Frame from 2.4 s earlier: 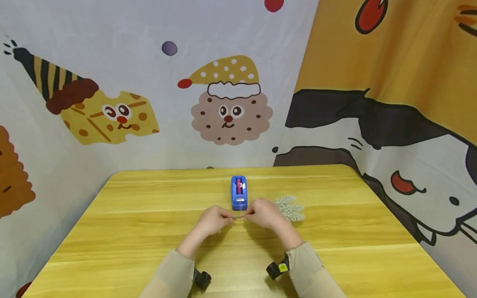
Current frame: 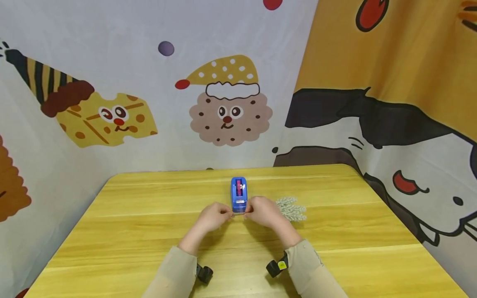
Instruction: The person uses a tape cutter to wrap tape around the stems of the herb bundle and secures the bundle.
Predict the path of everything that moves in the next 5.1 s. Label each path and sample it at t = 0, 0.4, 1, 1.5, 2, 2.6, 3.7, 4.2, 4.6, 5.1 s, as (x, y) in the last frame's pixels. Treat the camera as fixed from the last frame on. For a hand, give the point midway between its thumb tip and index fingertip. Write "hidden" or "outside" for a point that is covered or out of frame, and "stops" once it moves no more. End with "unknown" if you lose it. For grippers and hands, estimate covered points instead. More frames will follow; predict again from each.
left hand: (233, 217) (233, 216) (234, 214) (233, 214) (233, 212) (232, 213) (231, 211) (231, 211) (231, 201) (233, 182)

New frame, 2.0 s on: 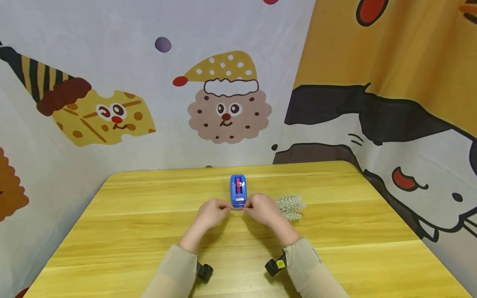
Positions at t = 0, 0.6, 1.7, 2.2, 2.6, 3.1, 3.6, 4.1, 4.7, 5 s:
left hand: (232, 210) (232, 211) (230, 209) (230, 209) (231, 199) (232, 180) stops

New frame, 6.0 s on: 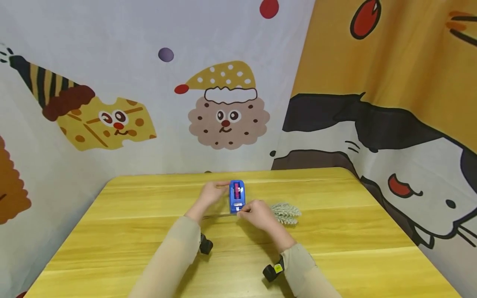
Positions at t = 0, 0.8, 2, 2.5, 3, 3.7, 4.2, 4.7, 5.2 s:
pale green herb bundle: (282, 214) (285, 207) (284, 207) (283, 205) (282, 205) (284, 203) (284, 206) (284, 204) (283, 202)
left hand: (230, 186) (233, 209) stops
right hand: (239, 216) (242, 211) (241, 214) (243, 215) (240, 212) (241, 208) (241, 206) (241, 208) (241, 210)

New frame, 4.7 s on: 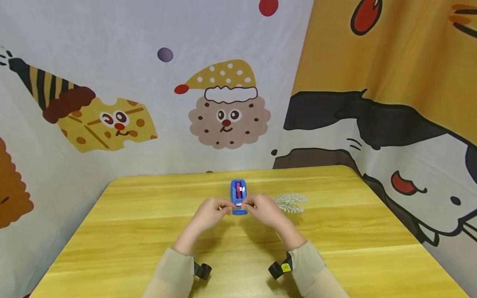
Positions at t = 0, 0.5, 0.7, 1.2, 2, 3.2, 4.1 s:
pale green herb bundle: (286, 203) (285, 201) (285, 201) (287, 206) (293, 218) (291, 224) (290, 224)
left hand: (234, 208) (235, 209) (235, 210) (234, 210) (238, 227) (231, 234) (230, 235)
right hand: (242, 208) (243, 209) (243, 209) (242, 208) (249, 226) (246, 231) (245, 232)

